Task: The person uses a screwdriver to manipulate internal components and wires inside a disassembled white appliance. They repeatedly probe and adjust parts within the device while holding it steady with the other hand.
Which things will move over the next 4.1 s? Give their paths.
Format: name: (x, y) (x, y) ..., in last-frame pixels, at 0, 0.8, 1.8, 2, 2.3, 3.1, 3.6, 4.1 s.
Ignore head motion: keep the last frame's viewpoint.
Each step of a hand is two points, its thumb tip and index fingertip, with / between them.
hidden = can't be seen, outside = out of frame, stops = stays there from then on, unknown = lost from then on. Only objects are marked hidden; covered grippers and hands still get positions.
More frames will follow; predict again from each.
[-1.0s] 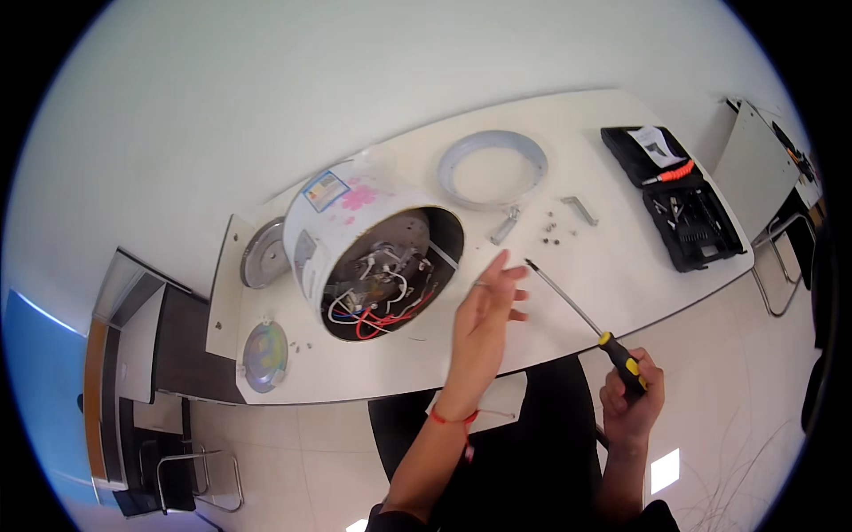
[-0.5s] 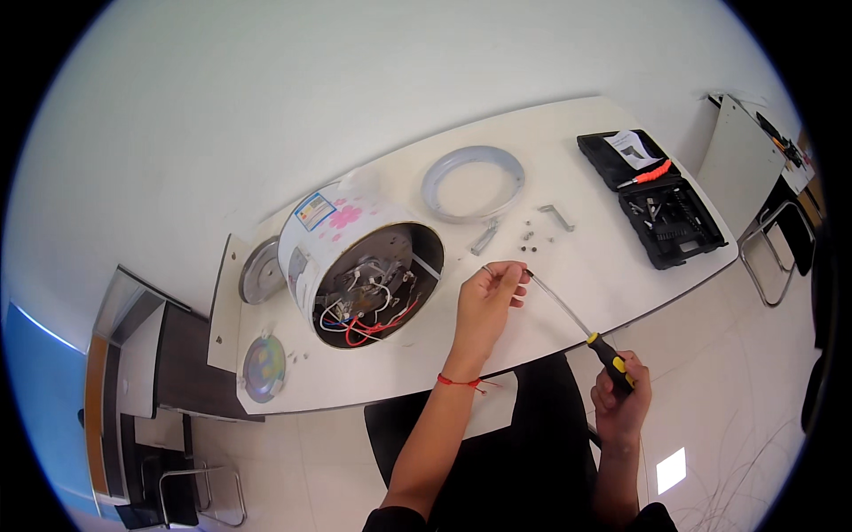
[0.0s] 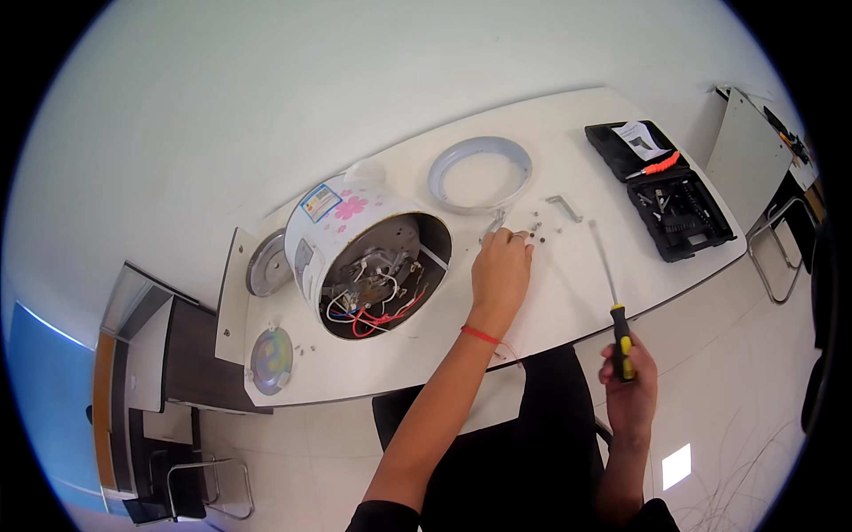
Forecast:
black and yellow screwdriver: (618, 309) (401, 276) (406, 260) (424, 260) (468, 371) (450, 384) (448, 385) (454, 378)
left hand: (530, 250)/(525, 240) (336, 315)/(310, 263) (327, 313)/(310, 262) unknown
right hand: (632, 349)/(619, 334) (401, 270)/(389, 248) (397, 265)/(398, 248) (409, 261)/(416, 249) (467, 387)/(474, 374) (467, 414)/(465, 385) (466, 414)/(464, 385) (482, 432)/(481, 383)

